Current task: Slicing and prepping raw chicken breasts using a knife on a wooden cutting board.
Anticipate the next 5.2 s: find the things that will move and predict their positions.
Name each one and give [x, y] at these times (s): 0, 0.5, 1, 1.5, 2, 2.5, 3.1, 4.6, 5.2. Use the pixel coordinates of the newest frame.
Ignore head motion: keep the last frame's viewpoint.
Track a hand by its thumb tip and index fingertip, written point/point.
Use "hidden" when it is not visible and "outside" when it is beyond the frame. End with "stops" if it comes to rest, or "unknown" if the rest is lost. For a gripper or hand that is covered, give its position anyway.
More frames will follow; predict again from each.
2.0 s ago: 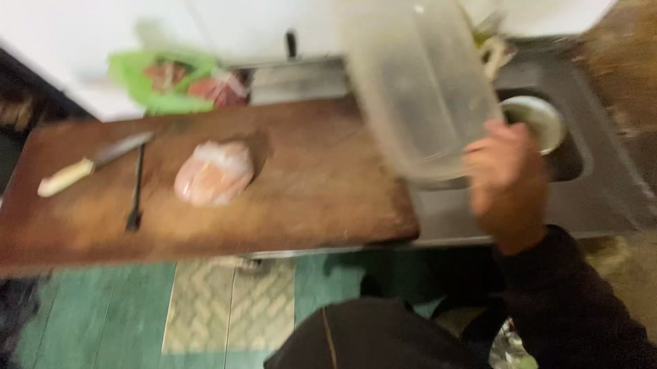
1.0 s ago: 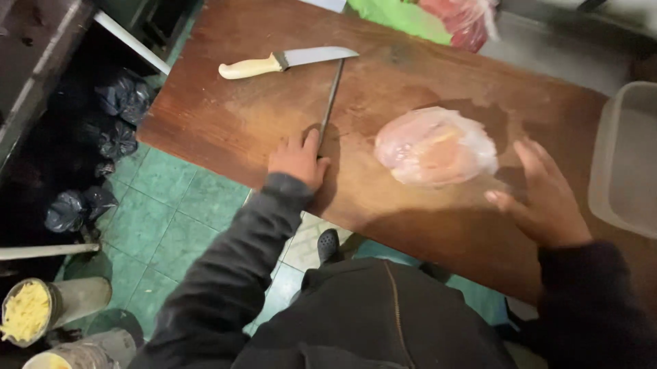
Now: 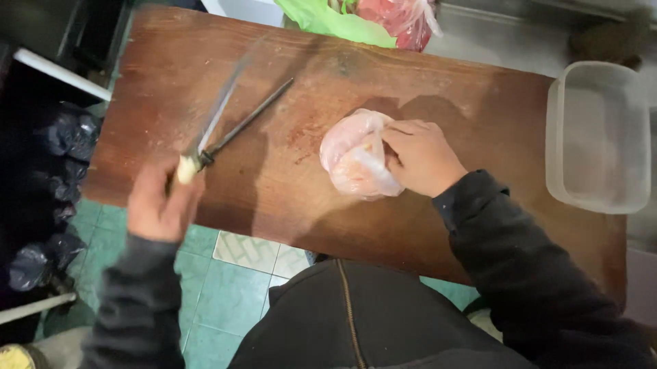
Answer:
knife with cream handle: [205, 138] [244, 255] [274, 230] [372, 118] [371, 119] [374, 129] [284, 49] [244, 219] [268, 217]
thin plastic bag of chicken: [359, 154] [348, 150] [349, 150] [359, 149] [366, 158] [366, 158] [314, 146] [329, 120] [329, 120]
raw chicken breast: hidden hidden hidden hidden hidden hidden hidden [334, 175] [414, 204]
left hand: [193, 181]/[184, 164] [235, 310]/[228, 292] [269, 280]/[265, 273] [351, 164]/[335, 152] [343, 168]/[326, 148] [363, 175]/[340, 156] [258, 108]/[245, 90] [239, 270]/[232, 256] [274, 273]/[269, 260]
right hand: [391, 155]/[385, 141] [362, 149]/[369, 141] [357, 193]/[349, 182] [351, 207]/[346, 201] [349, 214]/[351, 186] [353, 224]/[353, 217] [367, 160]/[364, 155] [346, 178]/[351, 139] [436, 203]/[415, 167]

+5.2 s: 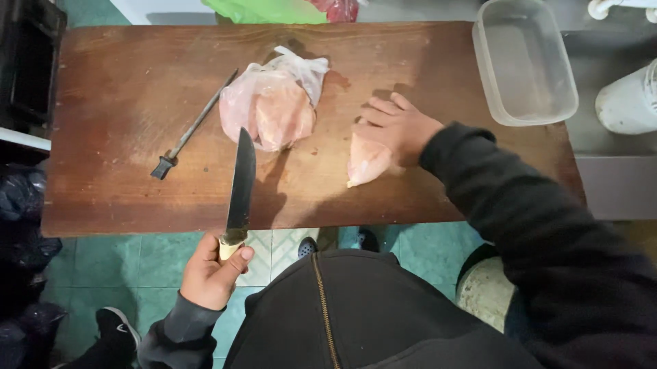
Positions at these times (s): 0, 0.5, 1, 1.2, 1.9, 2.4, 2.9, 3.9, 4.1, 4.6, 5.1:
knife with cream handle: [238, 210] [260, 233] [270, 229] [295, 216] [292, 218] [286, 203] [287, 207] [360, 177] [362, 189] [364, 178] [339, 185]
raw chicken breast: [368, 156] [380, 134] [375, 140] [385, 138] [379, 140] [364, 122] [366, 124] [369, 135] [374, 135] [369, 134] [363, 144]
left hand: [248, 251]/[242, 242] [268, 273]/[257, 262] [273, 267]/[264, 255] [291, 251]/[282, 239] [292, 255]/[281, 243] [281, 243]/[272, 221] [283, 247]/[271, 218] [360, 211]/[350, 174] [357, 231]/[346, 188] [359, 217]/[345, 177] [336, 229]/[324, 186]
right hand: [387, 150]/[360, 120] [392, 127]/[379, 101] [401, 117]/[397, 112] [415, 116]/[408, 109] [394, 138]/[383, 111] [383, 144]/[383, 135] [365, 156]/[362, 137] [381, 160]/[377, 153] [383, 162]/[379, 155] [389, 163]/[380, 158] [368, 136]/[375, 125]

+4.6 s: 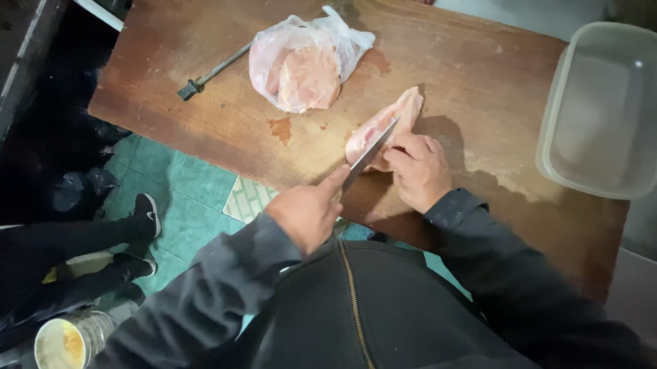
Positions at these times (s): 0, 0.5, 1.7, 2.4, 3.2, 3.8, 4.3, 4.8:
knife with cream handle: [355, 171] [324, 169] [378, 95] [352, 155] [359, 141] [357, 145] [359, 146] [325, 159]
left hand: [333, 208]/[337, 163] [304, 210]/[310, 164] [358, 137]/[361, 95] [332, 195]/[335, 155] [342, 170]/[351, 135] [331, 181]/[340, 148] [331, 183]/[342, 147] [293, 215]/[308, 168]
right hand: [396, 166]/[387, 157] [387, 130]/[399, 121] [411, 121]/[417, 106] [381, 160]/[379, 147] [387, 158]/[394, 139] [385, 162]/[396, 140] [385, 169]/[393, 152] [389, 164]/[395, 151]

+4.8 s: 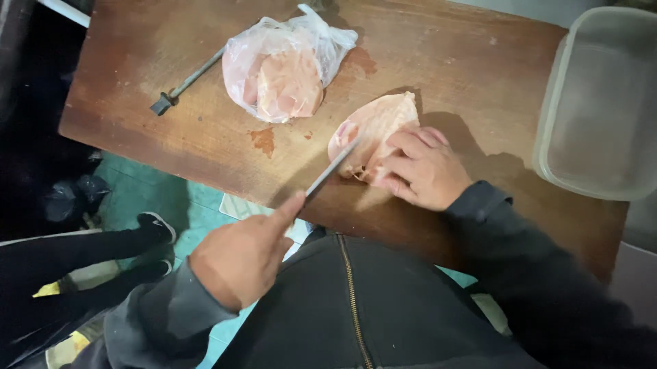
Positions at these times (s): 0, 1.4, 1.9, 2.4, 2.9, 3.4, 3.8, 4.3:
knife with cream handle: [318, 182] [252, 205] [265, 178] [285, 172] [364, 177] [421, 131] [424, 130] [402, 180]
raw chicken breast: [374, 134] [365, 143] [370, 122] [397, 139] [399, 154] [404, 148] [406, 147] [396, 140]
left hand: [288, 246]/[301, 193] [242, 254]/[239, 208] [248, 222]/[251, 178] [257, 218]/[265, 168] [344, 219]/[346, 172] [401, 163]/[404, 124] [402, 161]/[408, 127] [383, 200]/[389, 171]
right hand: [386, 178]/[391, 164] [377, 119]/[376, 105] [388, 115]/[393, 101] [424, 176]/[434, 162] [438, 133]/[434, 119] [448, 145]/[451, 134] [448, 144]/[451, 132] [455, 118]/[452, 106]

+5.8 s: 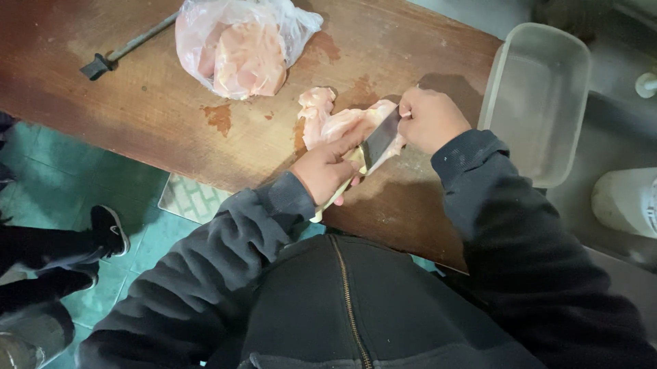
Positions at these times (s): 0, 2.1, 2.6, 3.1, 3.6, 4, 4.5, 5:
knife with cream handle: [370, 150] hidden [378, 156] [342, 183] [370, 164] [347, 201] [360, 162] [353, 176]
raw chicken breast: [349, 129] [465, 199] [465, 199] [387, 171] [375, 168] [368, 167] stops
small chicken trimming: hidden outside [521, 368] hidden hidden hidden hidden hidden
right hand: [402, 121]/[406, 112] outside [516, 354]/[512, 341] [408, 172]/[409, 153] [403, 164]/[405, 148] [403, 165]/[406, 147] stops

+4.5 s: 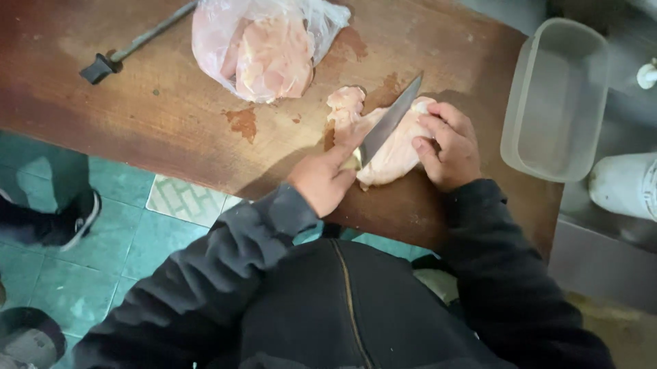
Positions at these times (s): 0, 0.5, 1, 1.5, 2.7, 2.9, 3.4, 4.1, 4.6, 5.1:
knife with cream handle: [374, 140] [368, 155] [345, 169] [379, 150] [389, 139] [392, 137] [379, 169] [265, 236] [247, 236] [279, 227]
raw chicken breast: [382, 141] [381, 143] [381, 142] [382, 137] [388, 144] [392, 142] [388, 143] [380, 129] [387, 74] [511, 44]
left hand: [351, 174]/[361, 133] [345, 178]/[356, 137] [316, 206]/[325, 162] [355, 182]/[367, 139] [368, 172]/[377, 132] [368, 166]/[382, 125] [354, 201]/[365, 164] [241, 289]/[239, 239] [227, 289]/[227, 237] [252, 281]/[254, 231]
right hand: [418, 141]/[422, 120] [417, 142]/[421, 121] [425, 145]/[406, 130] [425, 144]/[413, 129] [427, 144]/[418, 130] [427, 144]/[420, 130] [427, 145]/[420, 130] [350, 180]/[347, 158] [396, 61]/[389, 53] [577, 3]/outside

